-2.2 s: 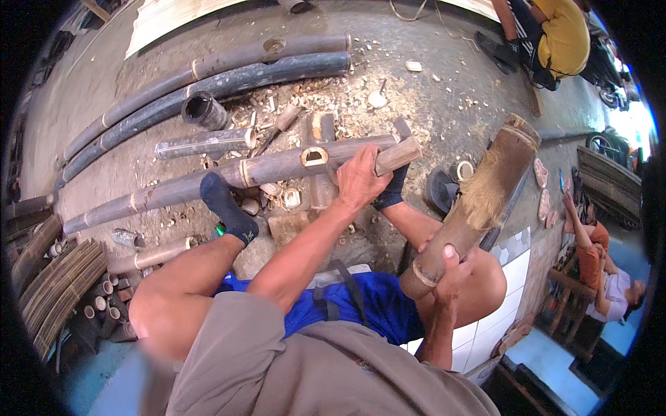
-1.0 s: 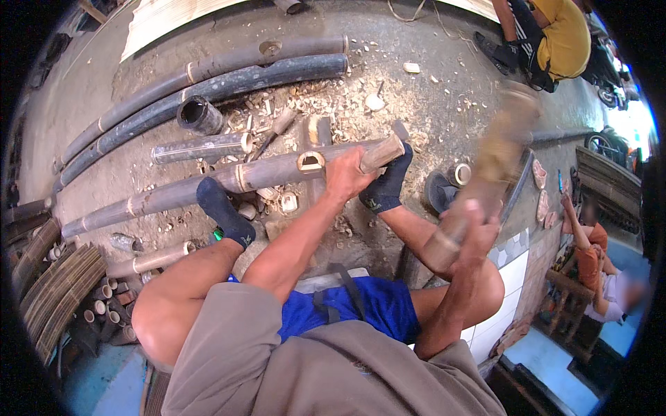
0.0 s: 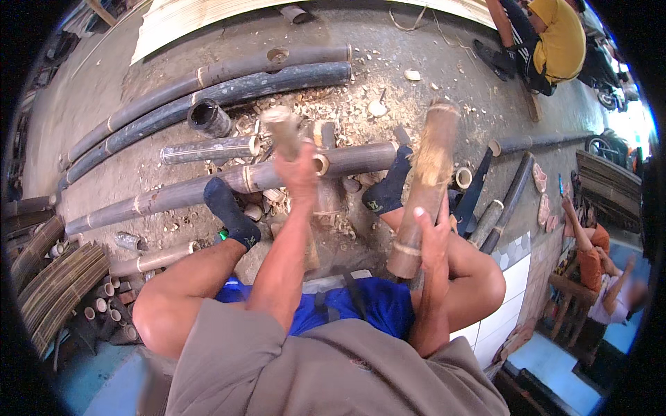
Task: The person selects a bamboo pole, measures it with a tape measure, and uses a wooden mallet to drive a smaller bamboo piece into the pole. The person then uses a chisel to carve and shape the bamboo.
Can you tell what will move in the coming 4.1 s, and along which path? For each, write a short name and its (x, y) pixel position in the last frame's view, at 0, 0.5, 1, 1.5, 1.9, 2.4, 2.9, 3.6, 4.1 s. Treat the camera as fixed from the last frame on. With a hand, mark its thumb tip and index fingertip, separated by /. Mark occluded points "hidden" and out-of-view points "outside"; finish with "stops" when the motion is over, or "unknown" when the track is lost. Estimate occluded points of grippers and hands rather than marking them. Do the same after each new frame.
frayed bamboo mallet: (428, 185) (301, 117) (260, 167) (470, 165) (416, 192) (420, 184) (446, 179) (441, 176) (467, 141)
wooden-handled chisel: (286, 140) (261, 172) (273, 185) (378, 160) (368, 160) (287, 111) (381, 160) (380, 158) (374, 147)
left hand: (304, 141)/(300, 137) (277, 162)/(277, 166) (283, 173)/(277, 161) (379, 173)/(371, 153) (366, 168)/(358, 156) (301, 116)/(282, 112) (385, 171)/(373, 155) (385, 169)/(373, 151) (382, 158)/(366, 145)
right hand: (417, 209)/(442, 185) (316, 189)/(343, 105) (306, 193)/(269, 152) (431, 219)/(470, 185) (398, 217)/(417, 201) (408, 213)/(422, 191) (429, 219)/(452, 194) (422, 218)/(451, 191) (438, 204)/(467, 170)

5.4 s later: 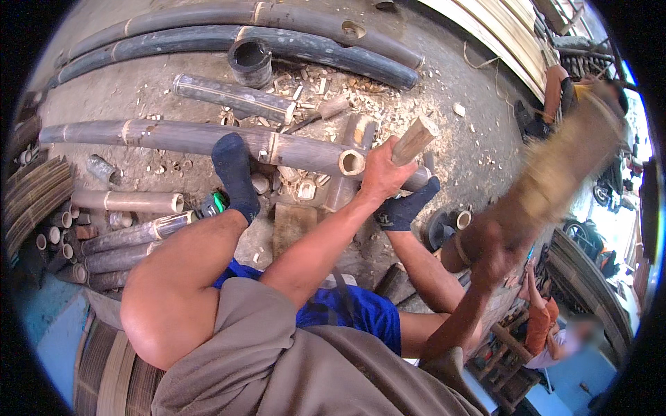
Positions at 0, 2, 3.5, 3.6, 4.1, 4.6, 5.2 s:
frayed bamboo mallet: (541, 182) (503, 189) (439, 220) (458, 231) (446, 258) (442, 257) (475, 266)
wooden-handled chisel: (406, 148) (411, 159) (403, 171) (385, 154) (423, 169) (412, 197) (405, 190)
left hand: (416, 163)/(404, 146) (413, 176)/(403, 160) (397, 183)/(392, 167) (386, 163)/(378, 151) (416, 180)/(419, 153) (398, 192)/(418, 177) (399, 188)/(412, 169)
right hand: (484, 223)/(521, 204) (470, 217)/(493, 195) (432, 247)/(455, 224) (443, 257)/(466, 234) (425, 291)/(443, 268) (420, 293)/(438, 270) (410, 292)/(433, 269)

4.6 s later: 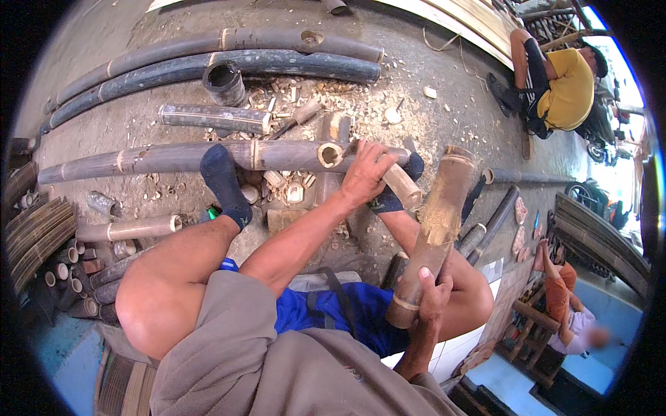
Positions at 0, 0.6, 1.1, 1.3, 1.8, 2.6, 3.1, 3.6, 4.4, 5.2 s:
frayed bamboo mallet: (437, 232) (471, 231) (417, 204) (488, 237) (450, 221) (429, 212) (415, 207) (471, 228) (418, 195) (408, 194)
wooden-handled chisel: (395, 179) (387, 173) (389, 168) (391, 168) (404, 182) (380, 174) (384, 170) (385, 162) (377, 155) (376, 151)
left hand: (382, 178)/(396, 158) (381, 173)/(388, 151) (378, 166)/(386, 147) (378, 165)/(388, 145) (389, 175)/(402, 156) (377, 172)/(379, 152) (378, 169)/(381, 149) (375, 162)/(380, 142) (367, 155)/(372, 135) (363, 152)/(365, 131)
right hand: (421, 271)/(437, 247) (408, 269)/(430, 244) (389, 239)/(424, 225) (410, 243)/(430, 232) (416, 248)/(437, 235) (389, 246)/(425, 233) (391, 241)/(421, 228) (414, 232)/(439, 229) (404, 221)/(425, 209) (394, 219)/(414, 204)

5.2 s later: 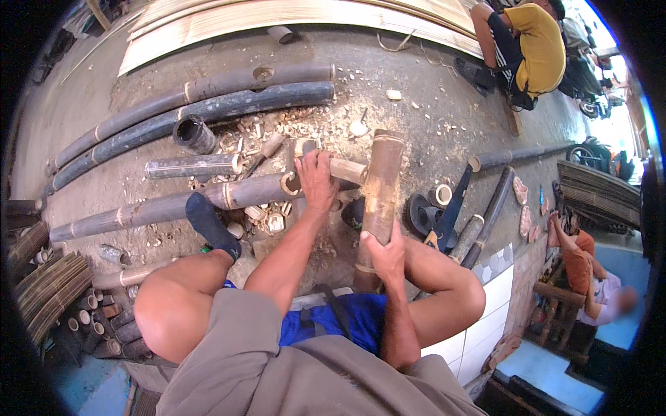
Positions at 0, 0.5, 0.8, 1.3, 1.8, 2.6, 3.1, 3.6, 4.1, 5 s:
frayed bamboo mallet: (379, 204) (376, 202) (367, 202) (361, 204) (357, 141) (252, 134) (194, 107) (235, 148) (234, 155) (229, 174)
wooden-handled chisel: (341, 168) (237, 140) (240, 143) (244, 149) (257, 155) (253, 168) (246, 170) (254, 176) (255, 182) (251, 195)
left hand: (330, 171)/(326, 152) (256, 141)/(237, 137) (251, 144)/(248, 147) (261, 149)/(259, 155) (275, 159)/(268, 156) (267, 158)/(262, 160) (263, 163)/(257, 162) (263, 162)/(255, 165) (262, 169)/(255, 170) (263, 180)/(252, 177)
right hand: (367, 232)/(388, 212) (364, 235)/(375, 216) (354, 238)/(371, 213) (350, 238)/(365, 212) (335, 210)/(377, 158) (275, 158)/(259, 90) (246, 153)/(224, 95) (259, 165)/(224, 120) (259, 177)/(226, 133) (262, 195)/(233, 156)

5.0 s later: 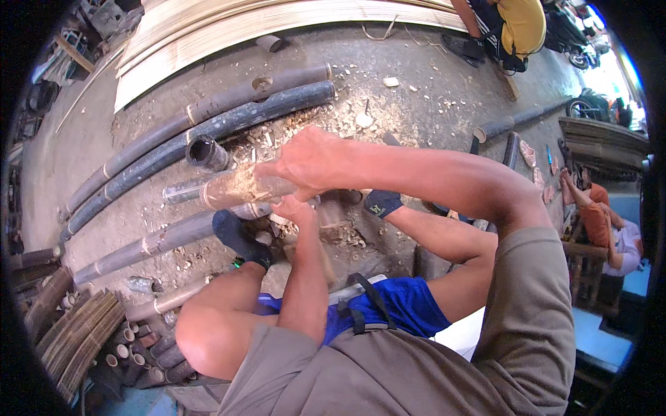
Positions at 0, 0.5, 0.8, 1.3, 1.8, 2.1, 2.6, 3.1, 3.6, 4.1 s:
frayed bamboo mallet: (258, 182) (365, 115) (430, 212) (412, 216) (318, 263) (309, 276) (307, 272) (309, 239) (302, 240) (289, 268)
wooden-handled chisel: (277, 201) (285, 176) (292, 157) (269, 169) (282, 196) (283, 195) (299, 206) (299, 200) (297, 198) (266, 190)
left hand: (286, 184)/(275, 184) (367, 162)/(345, 149) (314, 152)/(292, 148) (290, 162)/(277, 156) (300, 187)/(293, 178) (302, 191)/(295, 180) (308, 192)/(298, 180) (307, 193)/(301, 183) (304, 192)/(294, 180) (288, 183)/(275, 170)
right hand: (294, 197)/(259, 165) (384, 188)/(403, 116) (428, 241)/(432, 212) (397, 267)/(414, 228) (345, 308)/(352, 260) (340, 316)/(344, 269) (340, 305)/(349, 253) (331, 287)/(343, 246) (324, 288)/(334, 250) (323, 304)/(332, 260)

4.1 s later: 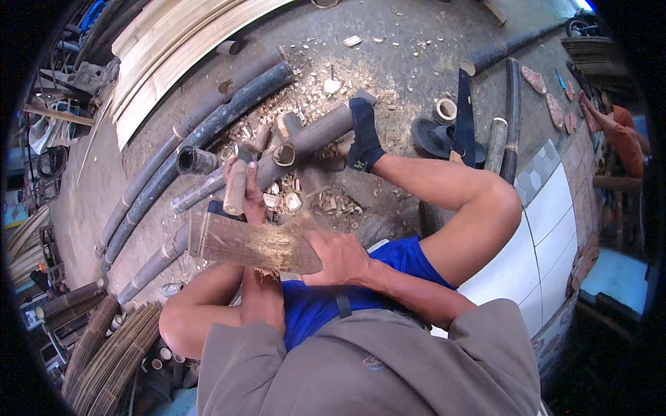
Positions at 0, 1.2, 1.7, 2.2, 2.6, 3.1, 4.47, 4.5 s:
frayed bamboo mallet: (262, 246) (249, 238) (236, 223) (231, 224) (238, 211) (225, 208) (415, 163) (409, 166)
wooden-handled chisel: (238, 180) (254, 173) (252, 174) (247, 174) (251, 169) (248, 167) (336, 158) (330, 154)
left hand: (256, 168)/(243, 160) (272, 160)/(260, 149) (269, 162)/(258, 152) (268, 163)/(257, 151) (265, 163)/(255, 150) (265, 162)/(256, 149) (336, 162)/(327, 142) (329, 159)/(318, 140)
right hand: (303, 277)/(307, 231) (292, 266)/(291, 217) (275, 256)/(277, 216) (268, 255)/(273, 217) (265, 249)/(274, 211) (256, 247)/(269, 211) (405, 193)/(406, 185) (402, 195)/(404, 187)

